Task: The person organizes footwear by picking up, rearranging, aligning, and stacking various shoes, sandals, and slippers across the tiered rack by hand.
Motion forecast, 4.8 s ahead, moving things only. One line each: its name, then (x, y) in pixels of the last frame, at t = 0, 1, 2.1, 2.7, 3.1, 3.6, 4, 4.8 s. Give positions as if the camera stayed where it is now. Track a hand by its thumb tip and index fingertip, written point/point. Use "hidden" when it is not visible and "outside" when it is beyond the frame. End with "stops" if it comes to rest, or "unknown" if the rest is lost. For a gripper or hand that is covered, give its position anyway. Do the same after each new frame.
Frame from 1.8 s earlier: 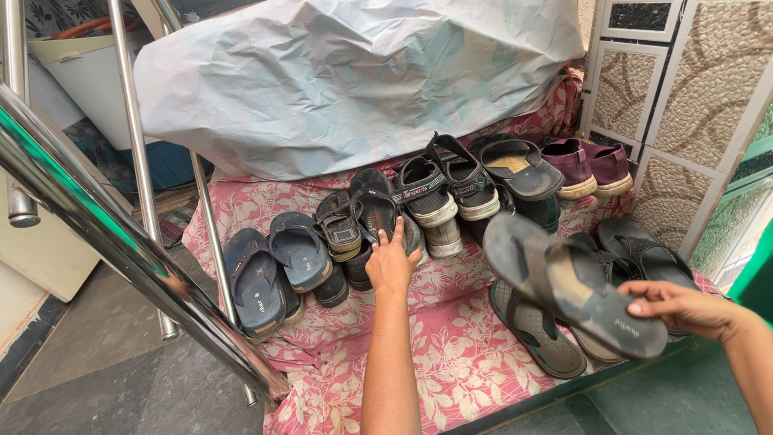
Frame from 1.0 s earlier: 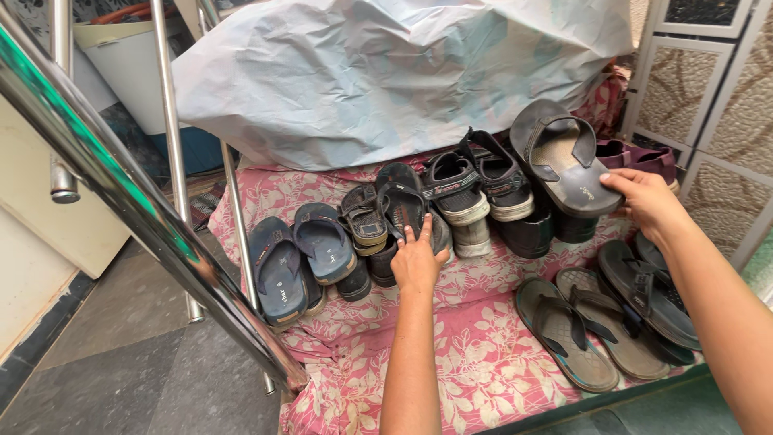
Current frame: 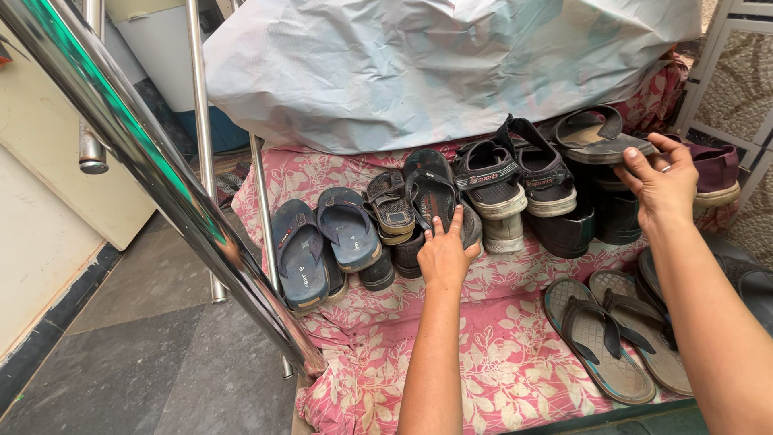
left hand: (480, 246)/(457, 205) (457, 263)/(435, 219) (387, 268)/(371, 226) (386, 268)/(372, 228) (377, 249)/(372, 232) (377, 252)/(370, 233) (374, 257)/(372, 234) (372, 256)/(370, 228)
right hand: (628, 152)/(649, 137) (447, 231)/(455, 194) (426, 282)/(429, 223) (427, 280)/(426, 223) (421, 281)/(424, 222) (428, 276)/(432, 217) (449, 277)/(437, 233) (445, 277)/(435, 237)

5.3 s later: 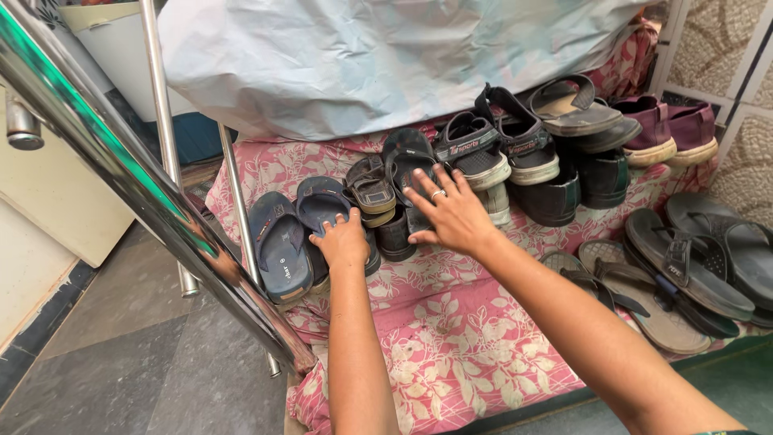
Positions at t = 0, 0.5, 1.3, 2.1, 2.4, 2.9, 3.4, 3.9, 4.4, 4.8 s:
beige flip-flop with black straps and teal trim: (585, 296) (585, 296) (585, 296) (591, 303) (586, 316) (547, 353) (422, 318) (343, 221) (296, 231) (273, 229)
left hand: (357, 243)/(353, 213) (360, 242)/(359, 213) (355, 230)/(352, 220) (358, 261)/(355, 216) (354, 259)/(355, 216) (358, 262)/(348, 225) (322, 233)/(312, 201) (411, 318)/(382, 251) (321, 274)/(313, 247) (298, 260)/(293, 237)
right hand: (411, 242)/(410, 191) (399, 253)/(382, 207) (566, 268)/(567, 241) (607, 364)/(638, 326) (607, 350)/(620, 344) (596, 362)/(601, 362) (475, 331)/(472, 331) (392, 261)/(390, 261) (344, 255)/(348, 244) (394, 226)/(394, 181)

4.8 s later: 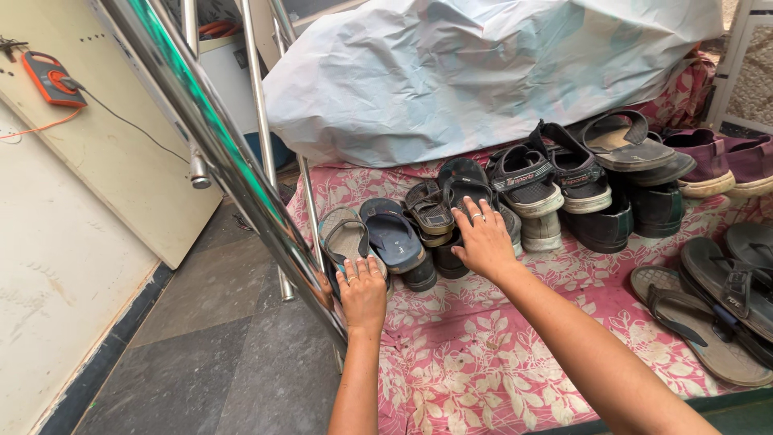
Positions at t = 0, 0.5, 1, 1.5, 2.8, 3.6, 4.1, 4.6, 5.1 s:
left hand: (371, 275)/(367, 255) (363, 272)/(356, 253) (364, 276)/(354, 243) (379, 276)/(356, 244) (381, 266)/(359, 244) (377, 264)/(359, 243) (380, 269)/(360, 243) (378, 263)/(358, 243) (386, 249)/(357, 245)
right hand: (454, 249)/(455, 210) (468, 268)/(461, 216) (475, 268)/(462, 219) (458, 267)/(461, 218) unknown

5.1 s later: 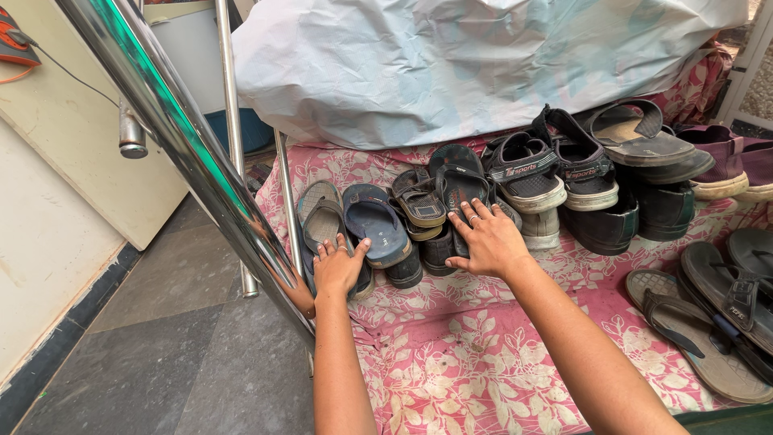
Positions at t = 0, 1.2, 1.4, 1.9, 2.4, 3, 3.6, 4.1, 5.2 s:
beige flip-flop with black straps and teal trim: (698, 336) (698, 336) (698, 336) (698, 336) (698, 336) (698, 336) (698, 336) (689, 339) (663, 340)
left hand: (367, 242)/(336, 234) (373, 241)/(340, 229) (372, 243)/(341, 229) (371, 246)/(341, 231) (416, 240)/(383, 224) (412, 260)/(392, 234) stops
right hand: (447, 263)/(453, 211) (446, 262)/(453, 210) (447, 263)/(452, 210) (449, 266)/(454, 213) (450, 268)/(457, 213) (460, 266)/(459, 223) (610, 310)/(622, 282) (671, 374)/(693, 359) (630, 370)/(666, 347)

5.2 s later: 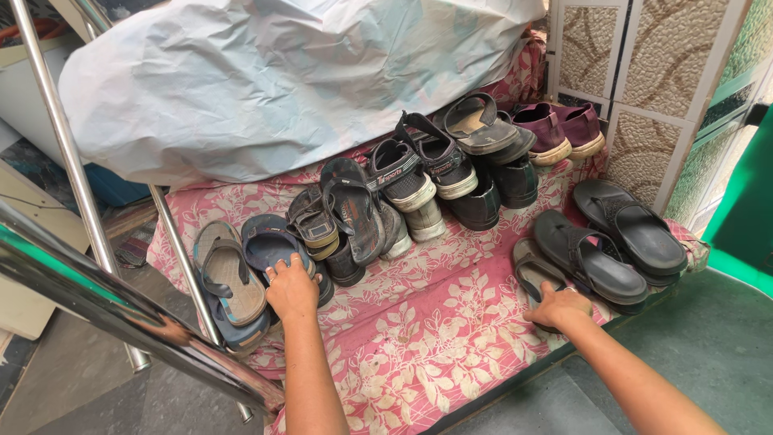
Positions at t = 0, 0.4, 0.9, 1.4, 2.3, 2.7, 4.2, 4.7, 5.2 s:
beige flip-flop with black straps and teal trim: (542, 283) (523, 299) (438, 310) (307, 253) (245, 258) (242, 262) (246, 257) stops
left hand: (320, 278)/(295, 263) (318, 280)/(292, 262) (319, 281)/(292, 262) (301, 277)/(289, 262) (304, 268)/(286, 257) (310, 268)/(287, 247) (301, 278)/(243, 265) (303, 280)/(272, 266) (304, 278)/(275, 264)
right hand: (525, 315)/(548, 287) (507, 311)/(518, 291) (461, 313)/(452, 314) (343, 289)/(348, 270) (249, 280)/(274, 250) (262, 302)/(273, 260) (269, 290)/(277, 246) (269, 288)/(280, 249) (271, 288)/(282, 250)

